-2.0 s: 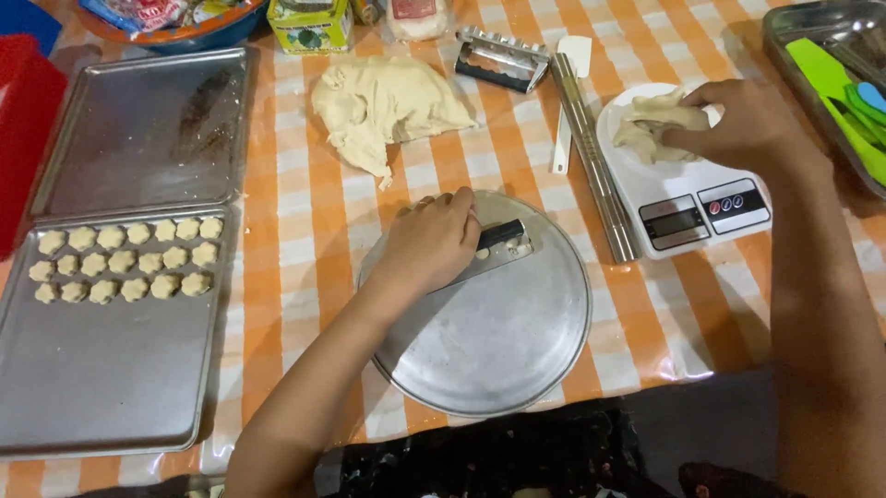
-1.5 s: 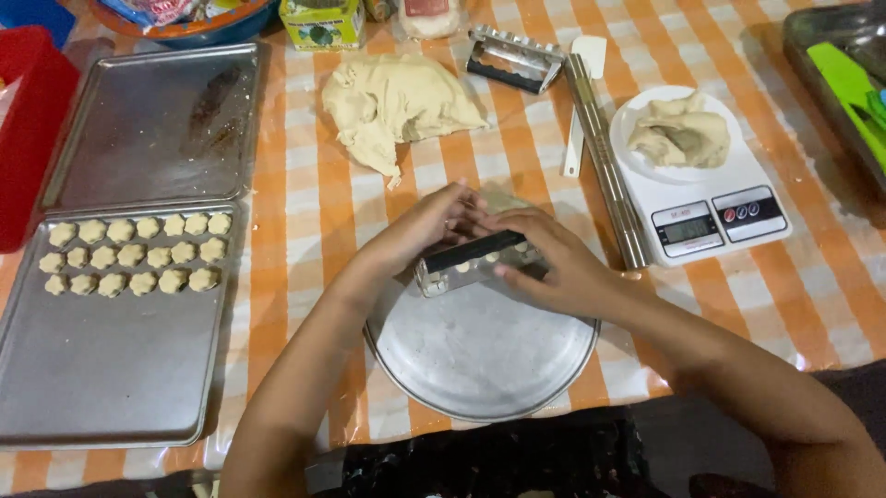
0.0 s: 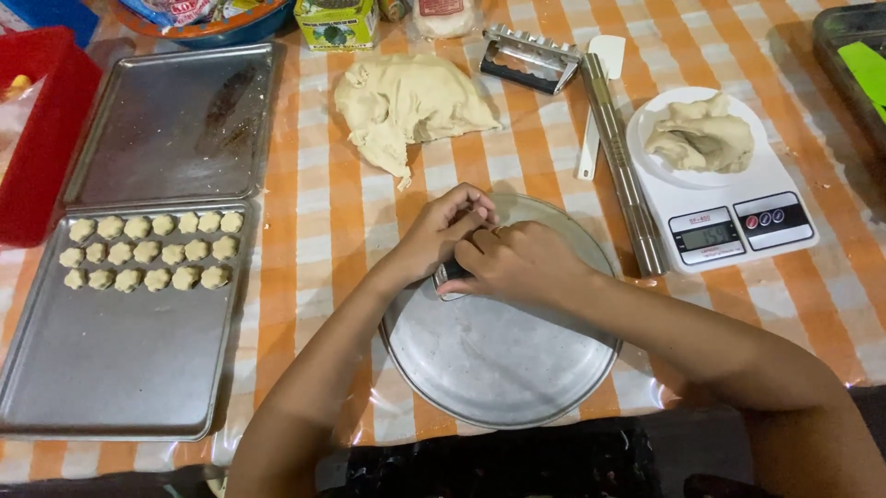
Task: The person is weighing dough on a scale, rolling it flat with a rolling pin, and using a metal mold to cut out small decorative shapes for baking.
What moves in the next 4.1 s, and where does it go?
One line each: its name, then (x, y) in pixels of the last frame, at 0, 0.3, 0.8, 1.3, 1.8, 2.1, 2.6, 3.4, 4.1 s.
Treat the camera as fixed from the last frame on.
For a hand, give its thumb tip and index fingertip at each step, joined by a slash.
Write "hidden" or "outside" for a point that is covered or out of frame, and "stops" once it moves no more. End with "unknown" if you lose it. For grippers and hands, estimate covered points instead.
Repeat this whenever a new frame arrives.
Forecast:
metal cookie mold with black handle: (454, 275) (455, 274) (456, 273) (472, 259) (552, 201) (563, 195) (545, 198) (515, 226) (519, 248)
flower-shaped dough piece: hidden hidden hidden (456, 281) (456, 281) (456, 281) (456, 281) (459, 286) (461, 305)
left hand: (489, 211)/(497, 207) (482, 200)/(496, 208) (439, 171)/(497, 203) (446, 173)/(521, 206) (448, 176)/(510, 218) (454, 179)/(516, 214) (457, 177)/(476, 176) (469, 301)/(466, 277) (445, 330)/(466, 299)
right hand: (444, 289)/(483, 260) (446, 290)/(488, 260) (448, 286)/(494, 258) (463, 276)/(506, 246) (527, 172)/(571, 193) (565, 114)/(552, 179) (521, 168)/(558, 195) (494, 230)/(540, 220) (497, 243)/(541, 246)

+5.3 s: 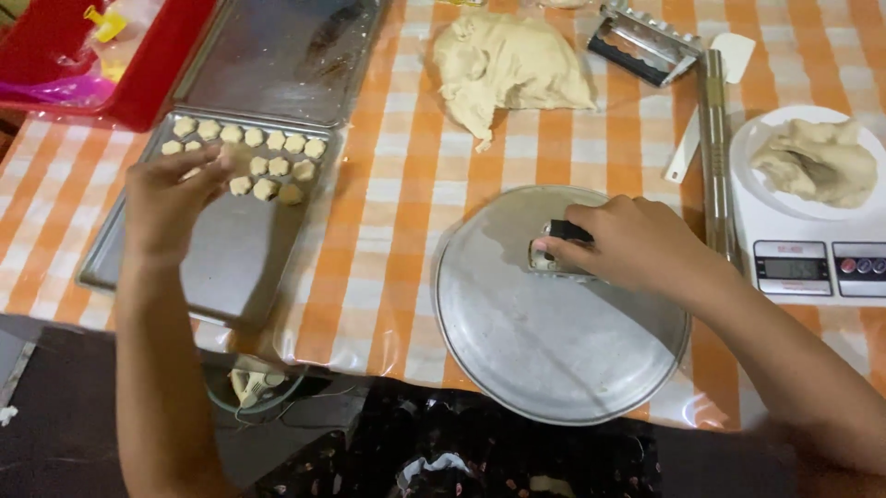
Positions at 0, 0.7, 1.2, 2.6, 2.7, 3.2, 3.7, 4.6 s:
metal cookie mold with black handle: (565, 252) (565, 249) (614, 214) (606, 187) (605, 187) (615, 184) (619, 200) (621, 208)
flower-shaped dough piece: (224, 160) (284, 221) hidden (283, 223) stops
flower-shaped dough piece: hidden hidden hidden hidden hidden (587, 208) (592, 218) (593, 225)
left hand: (240, 168)/(236, 158) (281, 216)/(279, 220) (382, 202)/(387, 178) (583, 225)/(564, 196) (583, 226)/(569, 196) (584, 235)/(566, 201) (588, 236)/(578, 209) (587, 230)/(595, 222)
right hand: (542, 248)/(579, 247) (543, 238)/(585, 246) (614, 154)/(624, 204) (606, 155)/(630, 185) (604, 155)/(629, 184) (617, 138)/(643, 183) (625, 128)/(639, 190) (610, 130)/(627, 193)

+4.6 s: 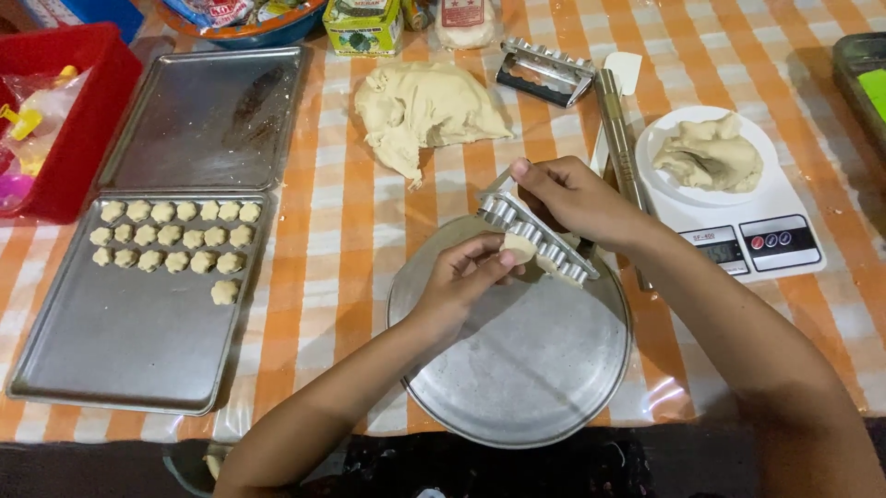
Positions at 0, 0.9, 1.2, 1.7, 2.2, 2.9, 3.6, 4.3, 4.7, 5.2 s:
metal cookie mold with black handle: (539, 228) (538, 223) (539, 224) (546, 218) (525, 255) (526, 260) (526, 259) (527, 232) (540, 199) (505, 224)
flower-shaped dough piece: (518, 248) (519, 243) (520, 246) (511, 237) (407, 175) (173, 300) (187, 293) (196, 294) stops
flower-shaped dough piece: (548, 266) (546, 259) (548, 260) (554, 249) (536, 282) (539, 284) (540, 282) (535, 258) (530, 233) hidden
flower-shaped dough piece: (569, 278) (567, 271) (568, 272) (576, 272) (559, 301) (563, 303) (563, 301) (553, 286) (538, 258) hidden
left hand: (512, 254)/(522, 243) (507, 251)/(518, 239) (505, 249)/(523, 239) (492, 245)/(508, 232) (395, 193)/(397, 156) (157, 298)/(168, 283) (204, 307)/(187, 275) (195, 277)/(159, 244) (473, 246)/(478, 199) (505, 269)/(500, 253)
right hand: (514, 160)/(541, 214) (515, 153)/(540, 208) (513, 154)/(541, 206) (517, 143)/(535, 204) (495, 176)/(508, 224) (486, 197)/(490, 222) (485, 195)/(487, 229) (514, 170)/(496, 204) (566, 123)/(568, 180) (495, 199)/(519, 217)

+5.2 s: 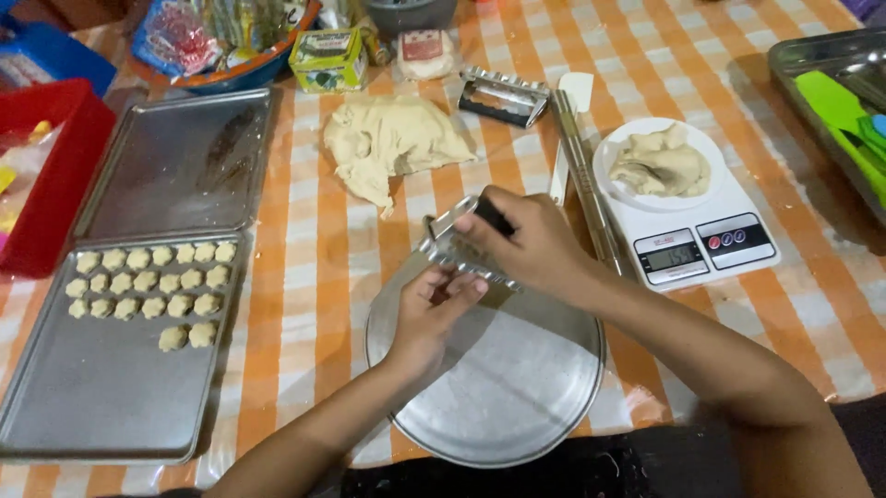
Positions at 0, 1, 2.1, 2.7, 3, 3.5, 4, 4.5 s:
metal cookie mold with black handle: (469, 243) (461, 226) (440, 261) (435, 269) (439, 272) (452, 270) (469, 274) (479, 303)
left hand: (479, 285)/(474, 270) (451, 266)/(431, 221) (437, 262)/(429, 249) (442, 268)/(435, 250) (442, 274)/(436, 253) (446, 279)/(447, 261) (457, 285)/(455, 256) (456, 288)/(438, 233)
right hand: (457, 220)/(484, 236) (477, 225)/(454, 222) (462, 242)/(462, 222) (459, 246)/(449, 205) (463, 257)/(445, 209) (488, 269)/(453, 201) (491, 273)/(451, 214) (480, 244)/(493, 264)

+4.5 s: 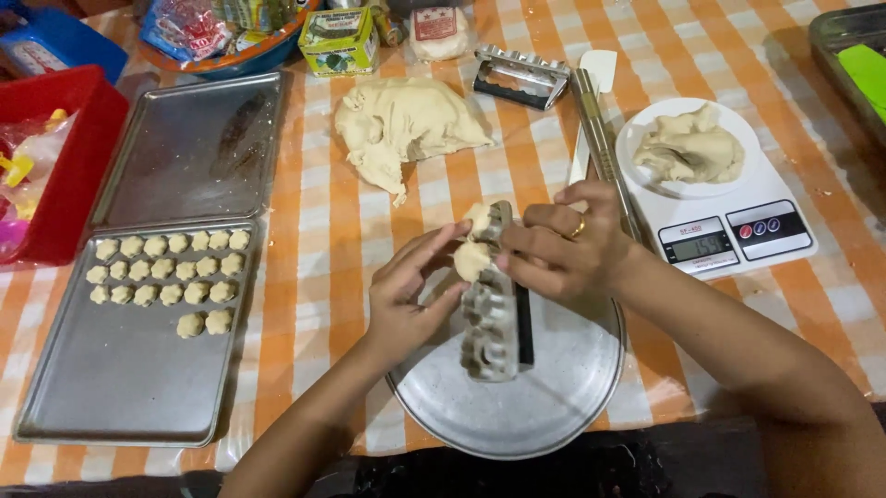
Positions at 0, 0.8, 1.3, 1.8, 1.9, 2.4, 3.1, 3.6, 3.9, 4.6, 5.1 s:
metal cookie mold with black handle: (496, 297) (512, 286) (515, 279) (524, 285) (528, 288) (521, 286) (498, 283) (497, 264) (495, 261) (500, 236) (510, 235)
flower-shaped dough piece: (472, 260) (467, 259) (467, 262) (467, 258) (468, 258) (466, 267) hidden hidden hidden (481, 274) (481, 277)
flower-shaped dough piece: (479, 217) (471, 220) (475, 221) (477, 223) (478, 223) (474, 224) hidden hidden hidden hidden (505, 290)
left hand: (472, 282)/(453, 224) (471, 275)/(461, 234) (468, 274)/(475, 242) (461, 266)/(462, 239) (461, 265)/(461, 237) (474, 282)/(475, 246) (481, 308)/(486, 276) (487, 292)/(484, 271) (493, 284)/(491, 264) (476, 277)/(472, 247) (473, 280)/(476, 247)
right hand: (497, 236)/(511, 257) (487, 217)/(508, 229) (495, 193)/(519, 223) (487, 210)/(510, 227) (486, 216)/(508, 229) (484, 226)/(503, 233) (522, 281)/(509, 267) (506, 289)/(503, 274) (525, 269)/(502, 263) (508, 158)/(525, 225) (524, 155)/(545, 211)

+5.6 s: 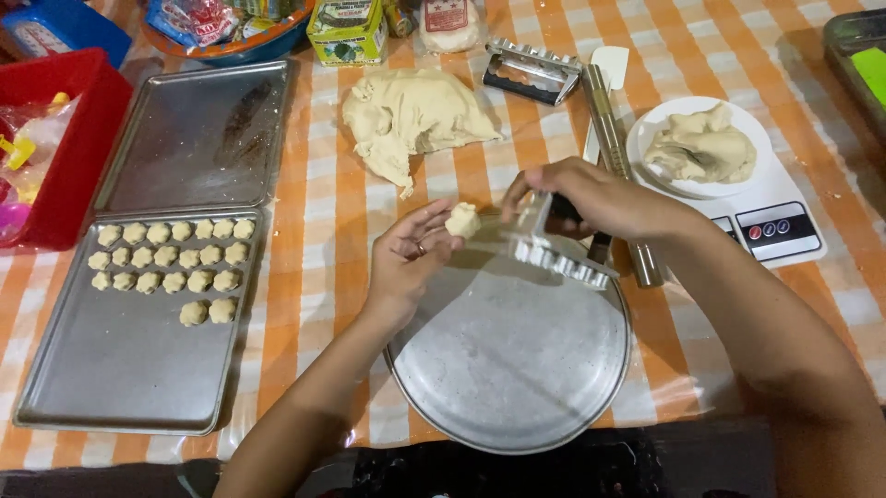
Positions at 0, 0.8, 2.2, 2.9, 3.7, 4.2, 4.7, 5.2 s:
metal cookie mold with black handle: (558, 242) (547, 262) (537, 272) (552, 291) (498, 303) stops
flower-shaped dough piece: (462, 220) (460, 227) (451, 214) (430, 197) (429, 195) (320, 209) (142, 315) (163, 312)
left hand: (460, 242)/(447, 198) (459, 245)/(446, 204) (450, 234)/(439, 199) (419, 214)/(418, 186) (406, 209)/(412, 185) (315, 220)/(309, 197) (167, 323)/(133, 305) (166, 313)/(137, 296)
right hand: (524, 162)/(525, 196) (518, 203)/(462, 208) (510, 208)/(463, 193) (496, 249)/(469, 253) (471, 299)/(506, 299) (465, 295)/(514, 303) (465, 288)/(513, 297) (475, 283)/(509, 296)

